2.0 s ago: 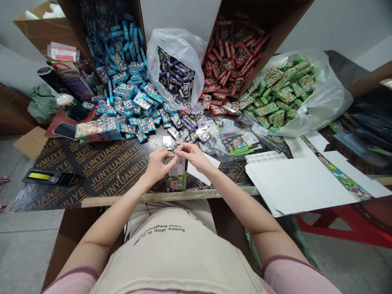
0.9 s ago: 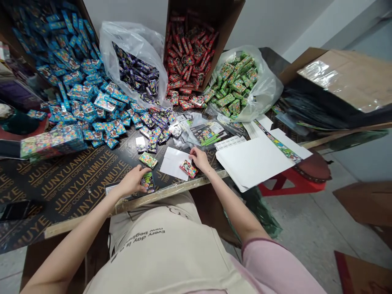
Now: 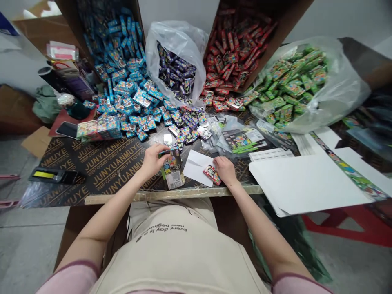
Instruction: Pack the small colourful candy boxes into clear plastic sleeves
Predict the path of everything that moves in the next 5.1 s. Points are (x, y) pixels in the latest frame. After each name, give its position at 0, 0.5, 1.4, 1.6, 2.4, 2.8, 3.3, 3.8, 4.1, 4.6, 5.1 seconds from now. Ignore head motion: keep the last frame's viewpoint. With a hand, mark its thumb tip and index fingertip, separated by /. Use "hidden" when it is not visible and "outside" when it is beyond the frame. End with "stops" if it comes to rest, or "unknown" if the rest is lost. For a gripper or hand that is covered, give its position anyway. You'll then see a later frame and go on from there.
filled clear plastic sleeve: (173, 169) (176, 172) (171, 170) (133, 147) (99, 126) (101, 125) (100, 126) stops
clear printed plastic sleeve: hidden hidden hidden hidden hidden hidden hidden hidden (241, 137) (255, 138) (245, 145)
left hand: (170, 154)/(170, 152) (170, 156)/(174, 155) (173, 165)/(169, 158) (134, 151)/(135, 144) (109, 135)/(114, 112) (112, 133)/(119, 110) (89, 141)/(92, 115) (107, 136)/(96, 112) (158, 167)/(157, 153) (176, 174)/(177, 161) (186, 175)/(181, 151)
right hand: (216, 162)/(213, 164) (178, 148)/(183, 149) (182, 144)/(181, 141) (191, 145)/(189, 143) (188, 161)/(187, 162) (185, 160)/(184, 161) (186, 160)/(186, 161) (193, 154)/(192, 154) (209, 153)/(208, 150) (223, 146)/(236, 138) (232, 142)/(226, 142)

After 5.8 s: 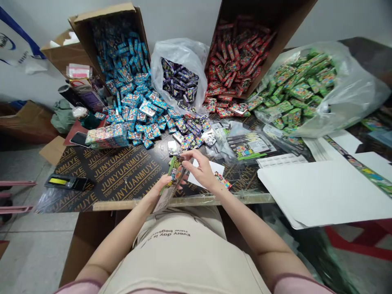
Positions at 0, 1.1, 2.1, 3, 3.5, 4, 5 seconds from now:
clear printed plastic sleeve: (173, 180) (171, 175) (176, 174) (176, 178) (178, 179) (158, 169) (135, 176)
left hand: (170, 175)/(184, 171) (167, 166)/(165, 176) (166, 155)/(171, 158) (175, 166)/(171, 163) (175, 172)/(175, 172) (140, 163)/(139, 163) (159, 171)/(155, 159)
right hand: (182, 163)/(183, 160) (173, 167)/(171, 163) (193, 155)/(182, 158) (180, 163)/(179, 163) (188, 171)/(182, 169) (171, 171)/(172, 164) (164, 184)/(160, 161)

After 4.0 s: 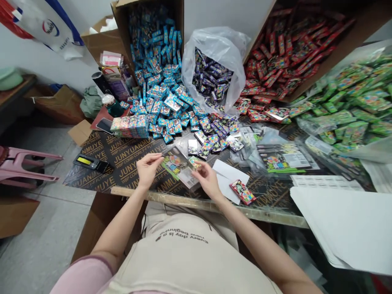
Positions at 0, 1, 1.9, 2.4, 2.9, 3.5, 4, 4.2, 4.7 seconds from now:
clear printed plastic sleeve: (179, 167) (155, 170) (162, 174) (163, 174) (160, 180) (159, 180) (159, 179) (163, 176) (168, 171)
bunch of purple candy boxes: hidden hidden hidden (208, 151) (202, 161) (189, 169) (195, 173) (195, 172) (193, 168)
left hand: (162, 159)/(160, 158) (179, 170)/(175, 156) (176, 185)/(178, 155) (178, 185)/(178, 158) (174, 191)/(181, 174) (187, 166)/(186, 164) (172, 190)/(175, 163) (174, 186)/(176, 159) (178, 182)/(178, 152)
right hand: (192, 172)/(192, 164) (182, 184)/(183, 159) (183, 189)/(186, 162) (199, 159)/(204, 141) (202, 168)/(208, 147) (189, 178)/(193, 161) (192, 183)/(197, 161) (192, 183)/(197, 161) (192, 179)/(200, 157)

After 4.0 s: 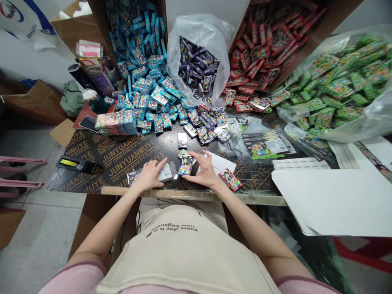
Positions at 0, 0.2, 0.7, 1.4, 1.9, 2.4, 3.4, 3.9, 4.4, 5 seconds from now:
clear printed plastic sleeve: (150, 174) (154, 171) (158, 166) (160, 173) (161, 171) (156, 171) (156, 171) (158, 168) (163, 169) (168, 168)
bunch of red candy boxes: hidden hidden hidden (249, 106) (255, 97) (198, 144) (185, 180) (195, 162) (192, 170) hidden
left hand: (165, 184)/(166, 157) (166, 180)/(166, 153) (170, 175)/(167, 146) (178, 173)/(180, 159) (177, 173)/(180, 160) (188, 156)/(185, 147) (185, 168)/(187, 152) (168, 178)/(169, 155) (172, 180)/(174, 151) (175, 177)/(176, 151)
right hand: (183, 176)/(187, 153) (183, 175)/(186, 153) (182, 172)/(189, 149) (236, 114)/(245, 107) (249, 98)/(250, 99) (208, 135)/(202, 143) (191, 191)/(183, 161) (194, 173)/(198, 149) (191, 182)/(191, 157) (211, 147)/(217, 133)

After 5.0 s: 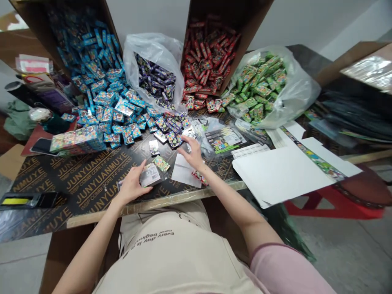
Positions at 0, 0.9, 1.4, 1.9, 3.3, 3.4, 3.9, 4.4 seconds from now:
clear printed plastic sleeve: (141, 179) (146, 185) (146, 185) (146, 185) (141, 183) (142, 183) (160, 177) (160, 177)
bunch of green candy boxes: hidden hidden (254, 108) (230, 122) (169, 175) (167, 178) (159, 157) (161, 158)
left hand: (150, 186)/(146, 161) (149, 192)/(155, 173) (149, 192)/(155, 172) (151, 191)/(155, 172) (152, 192)/(149, 163) (153, 193)/(150, 163) (151, 162)/(155, 161) (154, 161)/(153, 157)
right hand: (177, 150)/(180, 137) (247, 99)/(260, 103) (240, 103)/(253, 102) (228, 118)/(232, 119) (170, 184)/(166, 162) (170, 190)/(164, 164) (166, 148)/(171, 142) (166, 158)/(168, 150)

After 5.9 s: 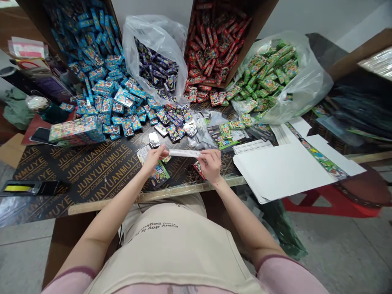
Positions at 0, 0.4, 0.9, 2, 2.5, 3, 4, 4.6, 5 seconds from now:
clear printed plastic sleeve: (154, 164) (154, 164) (154, 164) (154, 164) (154, 164) (154, 164) (151, 166) (153, 174) (153, 175)
white sticker sheet: (184, 153) (179, 150) (179, 148) (198, 169) (200, 170) (200, 171) (195, 172) stops
red candy box: (200, 169) (200, 169) (200, 169) (219, 153) (195, 156) (196, 157) (206, 167) (198, 171) hidden
left hand: (165, 145)/(167, 154) (172, 155)/(171, 155) (173, 158)/(170, 153) (190, 162)/(186, 163) (189, 163)/(186, 163) (187, 163)/(184, 163) (150, 145)/(150, 140) (156, 156)/(159, 155) (158, 159)/(160, 157)
right hand: (197, 157)/(197, 159) (196, 158)/(201, 141) (189, 161)/(190, 153) (215, 159)/(227, 147) (192, 161)/(189, 158) (193, 159)/(191, 152) (193, 159)/(190, 149) (169, 145)/(172, 123) (158, 154)/(156, 132)

